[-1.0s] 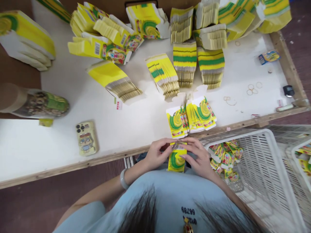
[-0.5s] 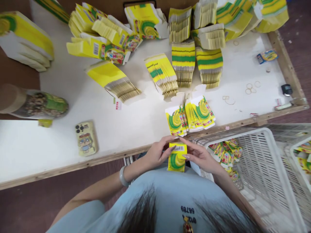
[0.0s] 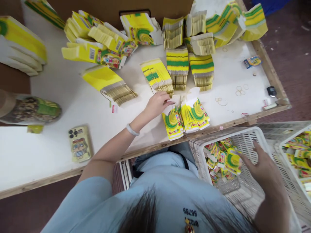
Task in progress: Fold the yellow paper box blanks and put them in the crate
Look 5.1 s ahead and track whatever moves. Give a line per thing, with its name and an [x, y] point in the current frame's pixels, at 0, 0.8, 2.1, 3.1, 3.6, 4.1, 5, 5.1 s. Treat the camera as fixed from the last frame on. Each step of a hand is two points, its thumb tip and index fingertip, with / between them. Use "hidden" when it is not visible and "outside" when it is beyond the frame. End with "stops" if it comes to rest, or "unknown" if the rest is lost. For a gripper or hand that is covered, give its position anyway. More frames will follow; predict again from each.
yellow paper box: [233, 161] [221, 157] stops
yellow paper box: [171, 116] [187, 130] [177, 155] [224, 159] hidden hidden hidden hidden
yellow paper box: hidden hidden [172, 120] [171, 118] [177, 118] [185, 128] [179, 156] [179, 157]
left hand: [173, 102]/[169, 102] [182, 153]/[185, 125] [170, 149]/[176, 137] [175, 103]/[170, 98] [170, 112]/[169, 120] [181, 149]/[186, 126] [171, 149]/[174, 130] [172, 150]/[178, 135]
right hand: [238, 150]/[245, 141] [186, 131]/[180, 120] unknown

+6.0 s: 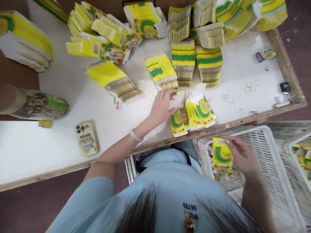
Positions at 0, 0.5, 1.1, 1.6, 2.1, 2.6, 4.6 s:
yellow paper box: [177, 116] [182, 114] [189, 128] [181, 143] [181, 150] [180, 154] hidden
yellow paper box: hidden hidden hidden [178, 115] [178, 115] [178, 115] [192, 120]
left hand: [181, 109]/[177, 97] [177, 103]/[180, 102] [187, 141]/[191, 122] [177, 145]/[179, 128] [177, 151]/[181, 138] [178, 147]/[183, 138] [185, 142]/[191, 121]
right hand: [222, 142]/[218, 139] [189, 122]/[201, 108] [196, 126]/[191, 121] [186, 143]/[188, 139] [188, 146]/[185, 138] [181, 153]/[180, 138] [192, 123]/[187, 114]

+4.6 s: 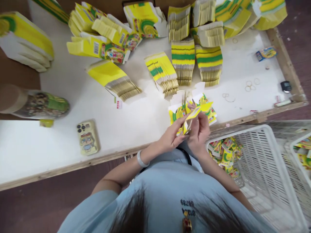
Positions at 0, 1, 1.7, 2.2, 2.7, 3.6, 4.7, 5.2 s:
yellow paper box: [193, 118] [189, 120] [191, 120] [182, 136] [181, 152] [184, 155] hidden hidden
yellow paper box: hidden hidden hidden hidden [178, 114] [178, 114] [178, 110] [184, 122]
left hand: [186, 140]/[192, 119] [182, 132]/[189, 126] [183, 132]/[189, 125] [176, 138]/[175, 121] [174, 143]/[181, 131] [184, 147]/[193, 141] [180, 94]/[181, 93] [181, 131]/[184, 108]
right hand: [192, 121]/[188, 113] [195, 120]/[187, 123] [193, 123]/[189, 123] unknown

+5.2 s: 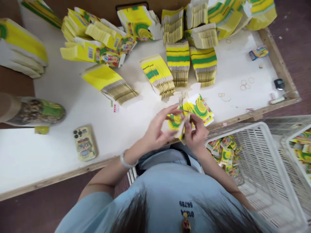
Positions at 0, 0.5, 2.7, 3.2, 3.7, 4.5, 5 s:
yellow paper box: [182, 124] [189, 119] [184, 155] [185, 155] [187, 156] hidden hidden
small stack of yellow box blanks: [174, 118] [174, 118] [174, 118] [174, 118] [174, 118] [178, 118] [165, 115]
fanned stack of yellow box blanks: [199, 107] [199, 107] [199, 107] [199, 107] [199, 107] [197, 110] [191, 112]
left hand: [178, 134]/[181, 110] [179, 135]/[186, 126] unknown
right hand: [184, 126]/[185, 116] [192, 122]/[190, 116] [189, 150]/[185, 141] [185, 155]/[183, 141] [191, 152]/[187, 143] [203, 108]/[202, 97] [190, 110]/[189, 97]

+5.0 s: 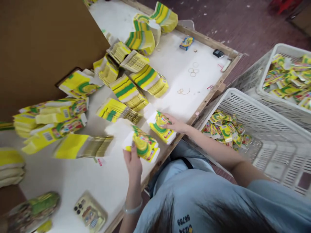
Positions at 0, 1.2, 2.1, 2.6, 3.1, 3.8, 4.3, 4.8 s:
fanned stack of yellow box blanks: [162, 127] [146, 149] hidden hidden hidden hidden hidden hidden
yellow paper box: hidden hidden [162, 157] [188, 160] [175, 160] [176, 170] [180, 167] [186, 176]
left hand: [134, 144]/[132, 136] [141, 145]/[132, 137] [159, 170]/[161, 161] [184, 184]/[173, 159] [177, 174]/[182, 157] [177, 172]/[165, 150] [174, 169]/[166, 149] [178, 172]/[173, 150]
right hand: [159, 127]/[156, 114] [147, 144]/[150, 129] [164, 152]/[163, 147] [185, 162]/[174, 146] [181, 154]/[175, 148] [180, 167]/[178, 155] [185, 162]/[184, 152] [188, 162]/[186, 157]

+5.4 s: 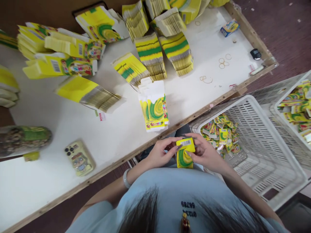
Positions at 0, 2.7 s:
yellow paper box: [157, 107] [178, 155]
left hand: [180, 148]/[184, 140] [169, 146]/[178, 132]
right hand: [187, 153]/[184, 137] [182, 156]/[179, 143]

